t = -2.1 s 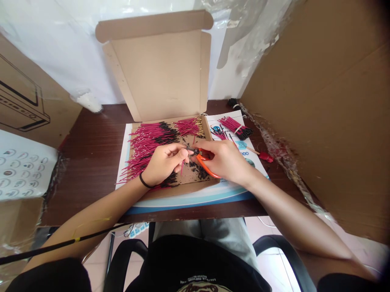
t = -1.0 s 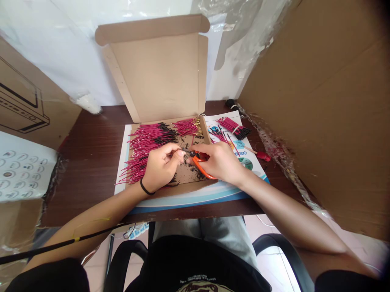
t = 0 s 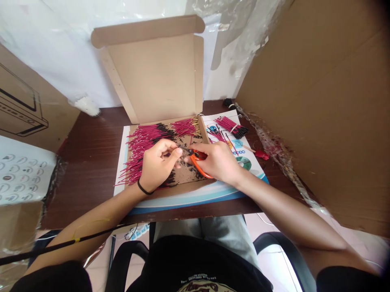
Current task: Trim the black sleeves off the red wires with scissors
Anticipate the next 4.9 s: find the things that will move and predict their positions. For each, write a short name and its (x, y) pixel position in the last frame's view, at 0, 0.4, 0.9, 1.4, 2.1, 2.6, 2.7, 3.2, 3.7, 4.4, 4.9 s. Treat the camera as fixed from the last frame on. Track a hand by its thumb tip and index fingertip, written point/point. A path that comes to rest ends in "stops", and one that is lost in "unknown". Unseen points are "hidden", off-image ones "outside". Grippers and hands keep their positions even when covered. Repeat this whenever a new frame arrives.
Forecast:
orange-handled scissors: (194, 157) (195, 157) (197, 154) (196, 155) (207, 141) (199, 152) (199, 151) (199, 154) (195, 153) (200, 151) (201, 150)
red wire with black sleeve: (179, 151) (179, 153) (180, 147) (180, 150) (183, 153) (185, 158) (185, 158) (186, 160) (184, 157) (179, 148) (180, 152)
left hand: (183, 149)/(177, 150) (181, 148)/(179, 159) (185, 148)/(180, 148) (184, 149)/(181, 160) (187, 153)/(188, 161) (189, 159)/(189, 167) (190, 159)/(189, 168) (191, 161)/(189, 170) (190, 159)/(186, 166) (182, 147)/(184, 154) (183, 152)/(187, 161)
right hand: (185, 157)/(188, 153) (186, 158)/(188, 154) (189, 154)/(190, 150) (190, 155)/(189, 150) (197, 144)/(194, 135) (189, 155)/(183, 148) (189, 155)/(183, 148) (192, 155)/(188, 152) (199, 148)/(192, 143) stops

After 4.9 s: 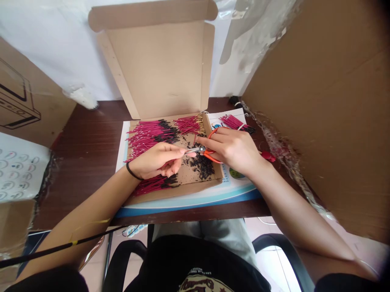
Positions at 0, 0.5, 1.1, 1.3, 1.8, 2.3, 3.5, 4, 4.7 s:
left hand: (188, 152)/(191, 162) (187, 153)/(194, 159) (187, 153)/(191, 162) (186, 154)/(193, 160) (185, 153)/(193, 158) (187, 148)/(192, 154) (189, 153)/(181, 166) (188, 152)/(183, 164) (188, 150)/(194, 155)

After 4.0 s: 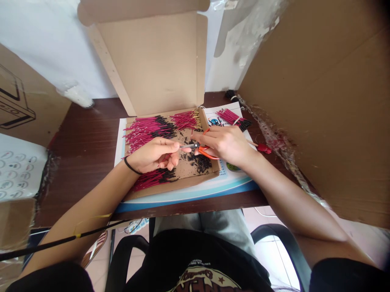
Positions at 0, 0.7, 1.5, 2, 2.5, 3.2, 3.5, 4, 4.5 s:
orange-handled scissors: (199, 147) (202, 140) (202, 136) (200, 140) (200, 142) (200, 144) (199, 144) (200, 145) (203, 139)
left hand: (184, 146)/(180, 158) (185, 144)/(191, 149) (186, 140)/(181, 153) (182, 139)/(181, 151) (183, 141)/(180, 151) (184, 144)/(176, 157) (183, 143)/(178, 154) (184, 145)/(186, 150) (180, 141)/(182, 148)
right hand: (201, 142)/(193, 137) (204, 137)/(196, 131) (198, 136)/(193, 121) (201, 139)/(192, 129) (203, 137)/(194, 131) (205, 137)/(194, 134) (205, 137)/(194, 134) (205, 138)/(195, 134) (205, 136)/(199, 131)

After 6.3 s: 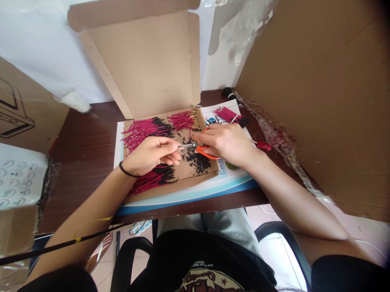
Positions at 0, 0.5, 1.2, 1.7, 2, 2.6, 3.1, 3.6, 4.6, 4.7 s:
right hand: (202, 142)/(196, 140) (203, 141)/(199, 141) (194, 153)/(195, 146) (194, 155)/(201, 150) (202, 143)/(196, 138) (195, 147)/(195, 139) (202, 139)/(196, 137) (200, 140)/(195, 136) (200, 141)/(192, 135) (200, 141)/(191, 136)

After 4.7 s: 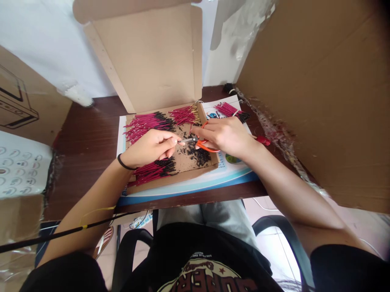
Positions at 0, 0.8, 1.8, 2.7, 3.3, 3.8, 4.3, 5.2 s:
orange-handled scissors: (198, 142) (204, 130) (194, 141) (195, 143) (193, 142) (193, 143) (193, 143) (196, 138)
red wire with black sleeve: (177, 141) (175, 127) hidden hidden hidden hidden hidden hidden
left hand: (180, 142)/(184, 147) (174, 123)/(175, 131) (181, 132)/(182, 136) (185, 138)/(181, 146) (176, 133)/(176, 136) (182, 133)/(175, 147) (182, 132)/(178, 141) (183, 133)/(181, 146)
right hand: (201, 134)/(192, 130) (194, 132)/(195, 123) (185, 143)/(188, 139) (189, 143)/(184, 133) (184, 143)/(185, 131) (188, 142)/(184, 132) (185, 144)/(188, 131) (192, 137)/(187, 127)

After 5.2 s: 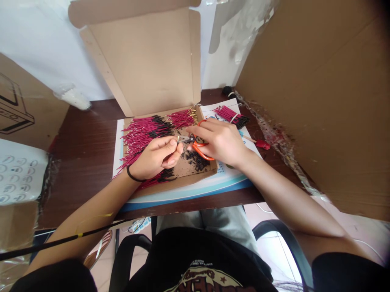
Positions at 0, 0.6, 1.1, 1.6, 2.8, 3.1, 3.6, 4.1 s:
orange-handled scissors: (195, 143) (198, 138) (199, 137) (202, 137) (196, 145) stops
left hand: (181, 140)/(180, 152) (189, 147)/(189, 155) (187, 145)/(186, 154) (187, 145)/(186, 155) (178, 148)/(186, 150) (179, 149)/(182, 157) (179, 150)/(182, 155) (179, 149)/(186, 154)
right hand: (190, 142)/(186, 132) (184, 145)/(180, 130) (185, 143)/(182, 127) (189, 140)/(184, 127) (199, 139)/(188, 134) (198, 138)/(189, 134) (197, 140)/(189, 138) (195, 142)/(192, 140)

